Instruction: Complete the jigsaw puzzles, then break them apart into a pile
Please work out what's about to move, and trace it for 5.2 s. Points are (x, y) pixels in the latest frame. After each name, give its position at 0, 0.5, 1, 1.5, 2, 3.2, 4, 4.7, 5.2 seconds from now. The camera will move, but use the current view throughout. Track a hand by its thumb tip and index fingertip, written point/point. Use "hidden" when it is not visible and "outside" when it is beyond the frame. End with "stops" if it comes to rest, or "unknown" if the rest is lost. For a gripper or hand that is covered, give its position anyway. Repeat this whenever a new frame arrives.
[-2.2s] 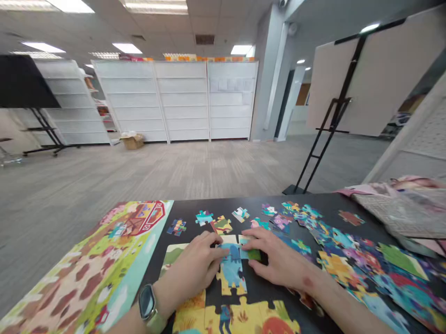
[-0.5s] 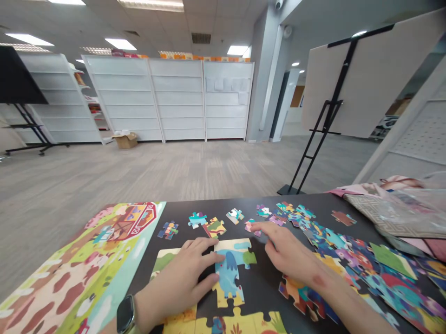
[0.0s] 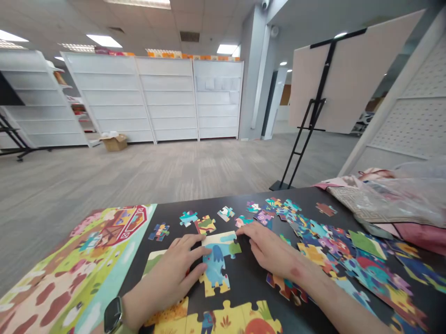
baby elephant puzzle piece: (354, 294) (354, 294) (354, 294) (354, 294) hidden (332, 283) (229, 280) stops
left hand: (204, 264)/(214, 254) (201, 264)/(208, 257) (200, 279)/(206, 261) (201, 275)/(203, 257) (199, 273)/(202, 255) (204, 283)/(206, 263) (207, 285)/(205, 259) (207, 284)/(206, 261) (205, 309)/(206, 260)
right hand: (255, 244)/(236, 238) (253, 252)/(236, 250) (298, 211)/(284, 196) (308, 224)/(293, 217) (347, 318)/(319, 288) (348, 301)/(339, 263) (234, 259)/(231, 266) (241, 291)/(243, 291) (246, 290)/(231, 277)

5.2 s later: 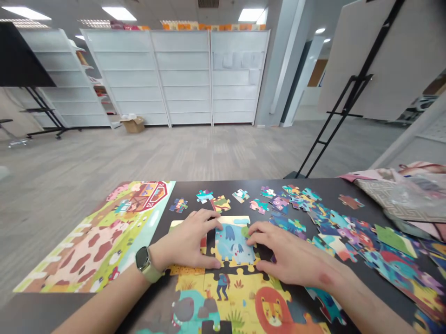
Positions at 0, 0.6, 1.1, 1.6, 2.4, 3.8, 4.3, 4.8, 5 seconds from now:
sky and green foliage puzzle piece: (241, 225) (248, 225) (251, 226) (252, 228) (249, 226) stops
blue elephant puzzle section: (225, 242) (233, 243) (237, 244) (238, 247) (234, 243) stops
baby elephant puzzle piece: (243, 253) (251, 253) (257, 255) (258, 259) (258, 260) (251, 252) stops
left hand: (222, 271)/(223, 232) (228, 273)/(232, 234) (232, 278)/(235, 238) (232, 279)/(236, 241) (236, 271)/(248, 275) unknown
right hand: (260, 262)/(246, 249) (273, 259)/(252, 250) (278, 265)/(254, 253) (275, 269)/(256, 268) (268, 270)/(254, 268) (258, 229)/(250, 223) (260, 224)/(253, 218) (267, 217)/(255, 214) (264, 220)/(253, 217)

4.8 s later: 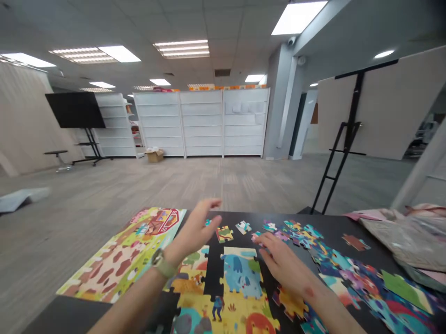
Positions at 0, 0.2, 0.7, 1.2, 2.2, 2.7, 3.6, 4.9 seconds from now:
yellow tree-branch puzzle piece: (224, 234) (227, 234) (228, 235) (266, 259) (257, 258) (256, 257) (255, 257) (260, 255)
right hand: (262, 249)/(252, 246) (260, 251)/(252, 249) (259, 246)/(251, 241) (272, 256)/(260, 244) (254, 263)/(251, 256) (257, 262)/(248, 261) (261, 264)/(248, 259) (271, 267)/(262, 254)

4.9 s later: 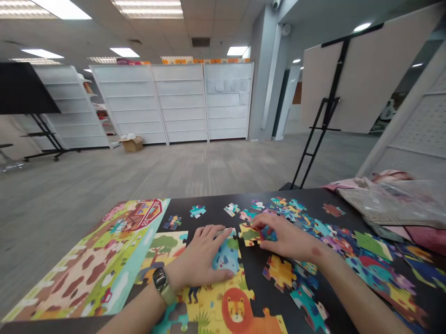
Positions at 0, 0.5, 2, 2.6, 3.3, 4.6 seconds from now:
yellow tree-branch puzzle piece: (250, 234) (252, 261) stops
teal puzzle piece: (309, 305) (309, 305) (319, 298) (366, 296) hidden (341, 286)
left hand: (233, 278)/(233, 230) (233, 278)/(239, 254) (232, 277)/(244, 269) (231, 277)/(244, 268) (231, 276)/(244, 268) (232, 274)/(243, 264)
right hand: (261, 245)/(251, 233) (267, 274)/(253, 263) (328, 316)/(311, 289) (386, 307)/(364, 301) (343, 325)/(334, 315) (384, 255)/(371, 232)

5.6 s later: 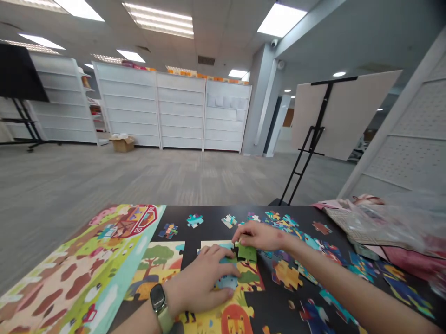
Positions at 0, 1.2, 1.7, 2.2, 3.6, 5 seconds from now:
green crocodile puzzle piece: hidden hidden (424, 311) (407, 304) outside outside
right hand: (242, 244)/(233, 247) (383, 285)/(370, 273) (439, 331)/(426, 305) (421, 309)/(408, 286) outside outside

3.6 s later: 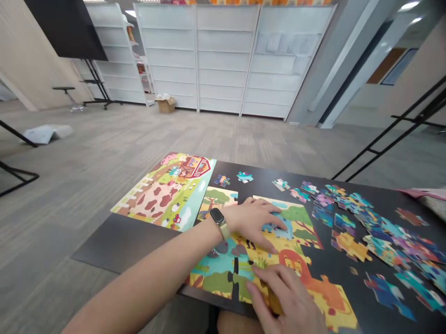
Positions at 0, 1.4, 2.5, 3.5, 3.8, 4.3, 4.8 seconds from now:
green crocodile puzzle piece: (249, 276) (249, 276) (262, 272) stops
yellow-orange puzzle piece: (351, 246) (351, 246) (351, 246) (350, 258) (403, 268) (408, 247) (408, 247)
left hand: (275, 251)/(288, 231) (280, 240)/(289, 224) (275, 227)/(281, 221) (267, 227)/(273, 218) (271, 227)/(272, 217) (267, 227)/(272, 217) (272, 227)/(280, 222)
right hand: (253, 285)/(250, 274) (246, 292)/(241, 293) (273, 301)/(264, 282) (370, 277)/(361, 263) (438, 285)/(428, 268) outside outside

